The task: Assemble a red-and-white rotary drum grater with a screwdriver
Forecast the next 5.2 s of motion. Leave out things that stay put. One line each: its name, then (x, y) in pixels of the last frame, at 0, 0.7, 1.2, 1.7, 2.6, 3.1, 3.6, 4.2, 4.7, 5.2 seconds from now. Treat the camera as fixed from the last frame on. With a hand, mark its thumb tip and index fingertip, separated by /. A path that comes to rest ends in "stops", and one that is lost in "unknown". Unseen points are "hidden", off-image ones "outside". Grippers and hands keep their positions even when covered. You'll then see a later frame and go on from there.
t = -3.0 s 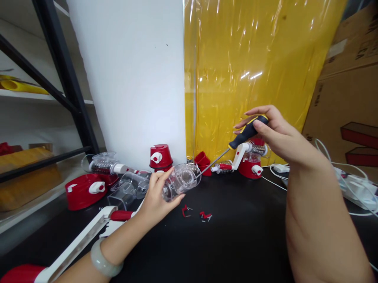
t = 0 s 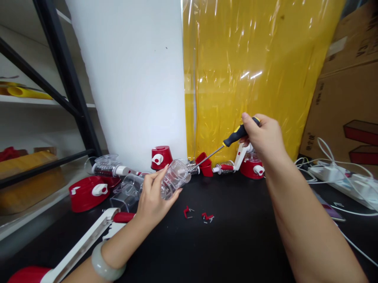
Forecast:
right hand: (240, 115)/(247, 129) (247, 109)/(257, 127) (239, 122)/(244, 130) (246, 138)/(242, 131) (243, 121)/(248, 130) (247, 118)/(249, 132) (245, 117)/(246, 124) (247, 121)/(251, 125) (245, 121)/(251, 124) (248, 116)/(252, 127)

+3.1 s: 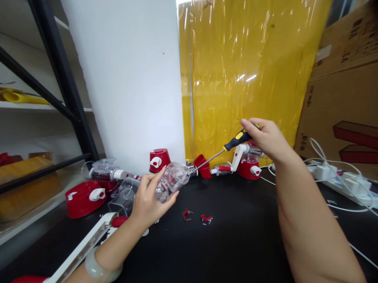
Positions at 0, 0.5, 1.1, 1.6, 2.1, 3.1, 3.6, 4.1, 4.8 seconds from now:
black and yellow screwdriver: (228, 146) (229, 146) (228, 145) (227, 144) (228, 144) (240, 139) (235, 141) (232, 143) (229, 145)
right hand: (242, 121)/(244, 134) (241, 120)/(241, 127) (242, 124)/(246, 127) (240, 124)/(246, 127) (243, 120)/(247, 129) (261, 112)/(261, 119) (255, 114)/(255, 122) (250, 113)/(251, 124) (245, 115)/(246, 126)

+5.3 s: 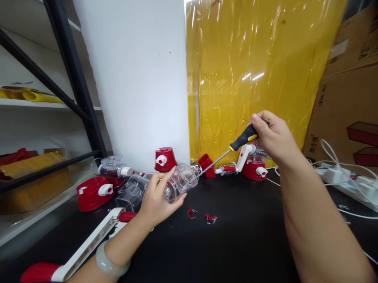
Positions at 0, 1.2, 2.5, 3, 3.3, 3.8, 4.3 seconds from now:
black and yellow screwdriver: (234, 146) (235, 152) (231, 152) stops
right hand: (251, 118)/(251, 128) (255, 129)/(252, 133) (248, 127)/(247, 138) (245, 129)/(250, 140) (243, 137)/(246, 136) (245, 135)/(247, 137) (245, 136)/(247, 141)

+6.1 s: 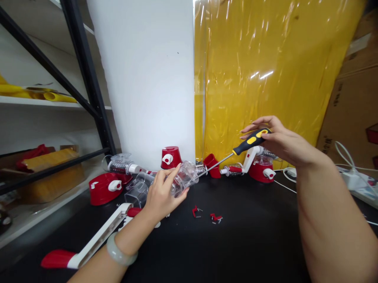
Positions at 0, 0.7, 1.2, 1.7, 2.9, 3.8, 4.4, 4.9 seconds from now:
right hand: (258, 131)/(255, 128) (258, 135)/(255, 133) (253, 133)/(254, 127) (256, 140)/(252, 133) (255, 143)/(250, 136) (254, 136)/(247, 137) (251, 140)/(250, 136) (250, 139)/(249, 133)

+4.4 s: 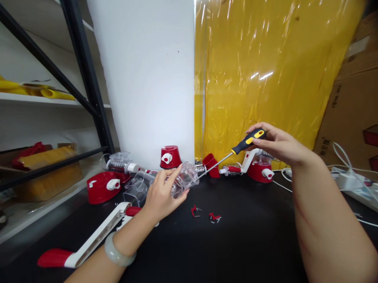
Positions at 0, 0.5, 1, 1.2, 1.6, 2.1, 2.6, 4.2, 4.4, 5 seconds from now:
black and yellow screwdriver: (236, 149) (235, 149) (243, 142) (251, 135) (245, 138) (244, 142) (242, 144) (245, 144) stops
clear plastic grater housing: (182, 179) (182, 179) (182, 178) (184, 177) (187, 180) (188, 183) stops
left hand: (184, 187)/(182, 166) (184, 187)/(181, 166) (183, 186)/(180, 164) (184, 187)/(178, 164) (186, 190)/(181, 166) (187, 194)/(184, 169) stops
right hand: (251, 140)/(250, 136) (250, 138)/(249, 133) (255, 119)/(262, 129) (271, 113)/(278, 122) (265, 115)/(272, 124) (261, 122)/(268, 127) (266, 123)/(261, 125) (271, 118)/(266, 129) (268, 126)/(270, 122) (262, 122)/(268, 135)

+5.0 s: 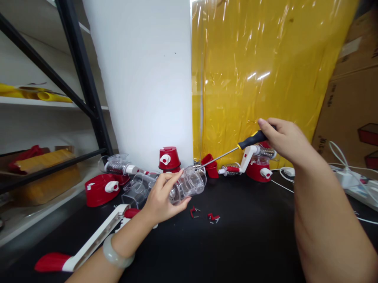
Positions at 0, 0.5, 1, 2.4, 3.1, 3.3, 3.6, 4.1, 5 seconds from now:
black and yellow screwdriver: (242, 145) (238, 146) (237, 145) stops
right hand: (258, 122)/(264, 135) (250, 124)/(254, 138) (257, 122)/(253, 131) (251, 130)/(256, 125) (251, 129)/(255, 123) (250, 123)/(256, 133) (253, 131)/(258, 121) (252, 133)/(259, 120) (253, 129)/(257, 123)

